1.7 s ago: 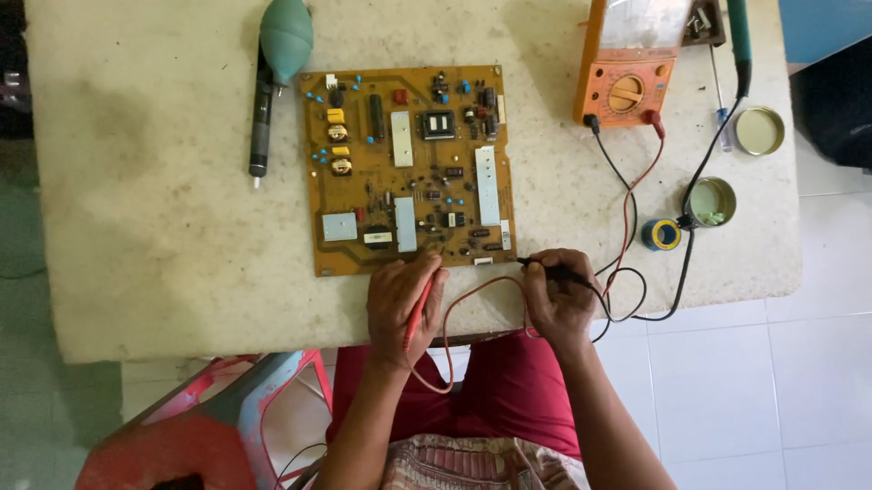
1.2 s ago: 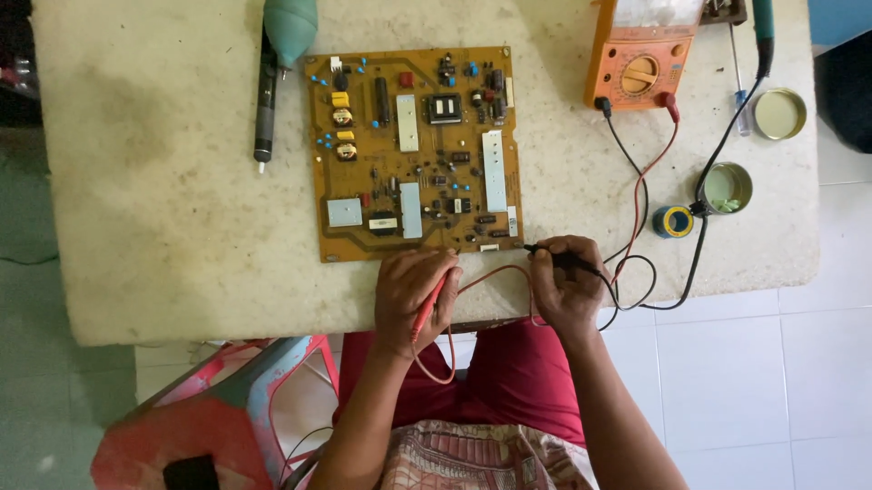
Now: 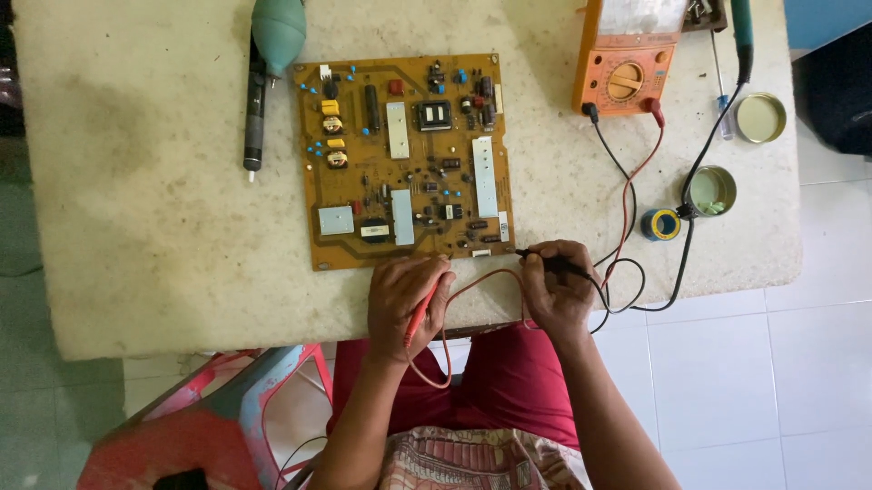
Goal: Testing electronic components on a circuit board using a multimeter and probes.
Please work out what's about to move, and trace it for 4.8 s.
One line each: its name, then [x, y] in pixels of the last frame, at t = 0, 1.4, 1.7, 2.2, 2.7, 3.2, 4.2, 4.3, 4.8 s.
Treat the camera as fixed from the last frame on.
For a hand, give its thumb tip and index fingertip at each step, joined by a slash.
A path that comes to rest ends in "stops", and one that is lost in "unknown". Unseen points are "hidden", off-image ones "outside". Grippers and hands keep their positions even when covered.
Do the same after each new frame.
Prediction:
red multimeter probe: [421, 310] [428, 297] [427, 297] [426, 289] [426, 289] [429, 274] [437, 229] [439, 229] [439, 173]
left hand: [452, 276]/[449, 265] [459, 264]/[458, 252] [457, 262]/[458, 250] [457, 254]/[456, 245] [456, 258]/[456, 246] [457, 246]/[454, 230] [472, 209]/[469, 197] [473, 210]/[470, 198] [473, 154]/[469, 148]

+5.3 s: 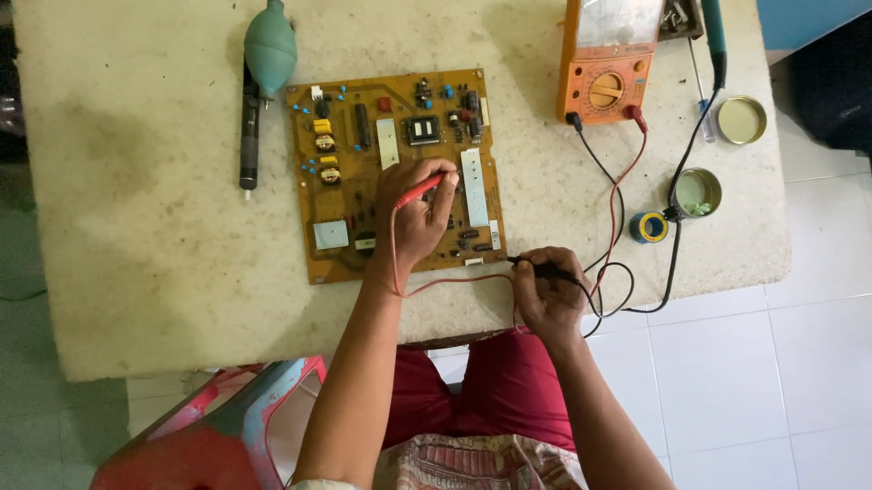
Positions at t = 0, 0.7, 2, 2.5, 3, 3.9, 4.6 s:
red multimeter probe: [421, 188] [424, 190] [421, 185] [417, 189] [419, 189] [436, 152] [468, 135]
left hand: [453, 172]/[456, 172] [458, 173]/[461, 176] [454, 171]/[458, 171] [450, 173]/[458, 176] [454, 174]/[458, 178] [475, 145]/[482, 147] [494, 142]/[488, 147]

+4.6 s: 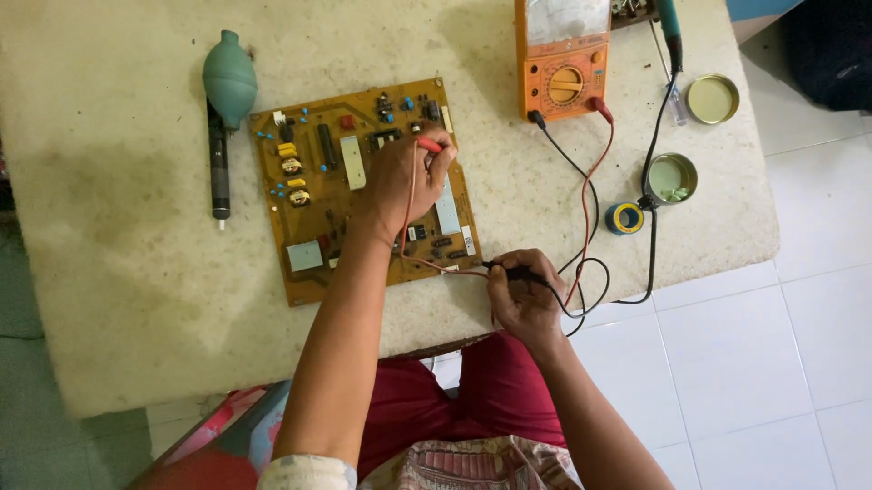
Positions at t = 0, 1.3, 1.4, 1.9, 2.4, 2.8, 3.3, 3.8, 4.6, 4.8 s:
red multimeter probe: [428, 144] [427, 136] [426, 136] [426, 132] [349, 172] [359, 187] [358, 185] [359, 187] [360, 179] [371, 177]
black multimeter probe: [518, 272] [516, 273] [516, 273] [514, 214] [496, 182] [495, 182] [483, 177] [478, 178] [466, 170] [468, 170]
left hand: [454, 148]/[450, 154] [446, 136]/[450, 143] [448, 134]/[450, 141] [450, 135]/[451, 143] [381, 153]/[389, 152] [390, 167]/[393, 164] [389, 165]/[393, 164] [390, 168]/[392, 165] [389, 164]/[389, 159] [394, 164]/[397, 157]
right hand: [496, 266]/[506, 267] [495, 266]/[505, 268] [494, 267]/[504, 268] [490, 208]/[502, 205] [477, 178]/[482, 176] [475, 177]/[482, 176] [465, 175]/[477, 172] [463, 176]/[474, 174] [468, 189]/[471, 163] [465, 189]/[463, 177]

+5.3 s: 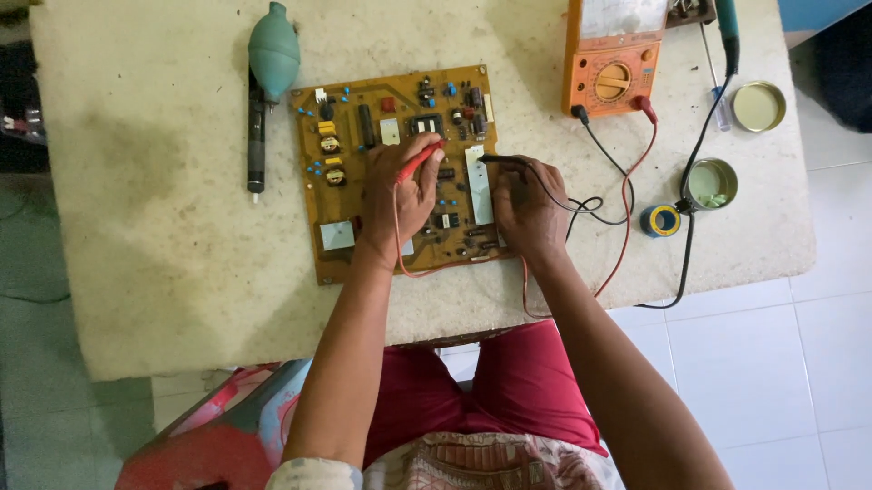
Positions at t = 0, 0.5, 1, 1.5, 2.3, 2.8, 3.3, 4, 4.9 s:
red multimeter probe: [418, 159] [416, 141] [409, 131] [418, 135] [418, 135] [418, 138] [395, 86] [402, 88] [415, 90]
left hand: [441, 153]/[440, 141] [443, 138]/[441, 133] [437, 126]/[440, 127] [442, 131]/[443, 130] [444, 130]/[444, 125] [443, 133]/[444, 128] [424, 81]/[425, 82] [430, 85]/[430, 88] [436, 87]/[436, 96]

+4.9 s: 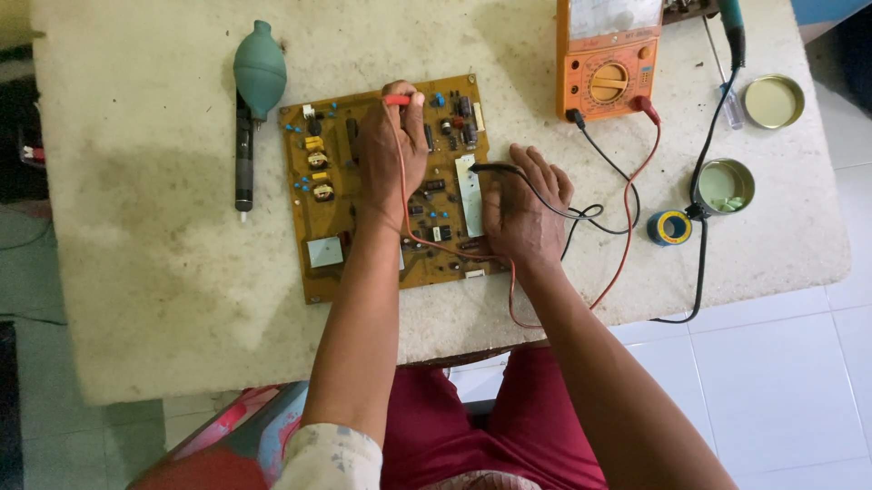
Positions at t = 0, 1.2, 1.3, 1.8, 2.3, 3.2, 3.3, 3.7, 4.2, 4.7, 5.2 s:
red multimeter probe: [396, 99] [333, 160] [327, 186] [367, 179] [380, 165] [393, 137] [401, 133] [402, 132] [401, 130] [405, 123] [413, 128]
left hand: [418, 95]/[419, 104] [367, 151]/[373, 151] [357, 176]/[367, 175] [399, 177]/[404, 176] [406, 166]/[406, 170] [411, 155]/[410, 157] [416, 153]/[410, 157] [416, 159]/[414, 163] [416, 162]/[418, 162] stops

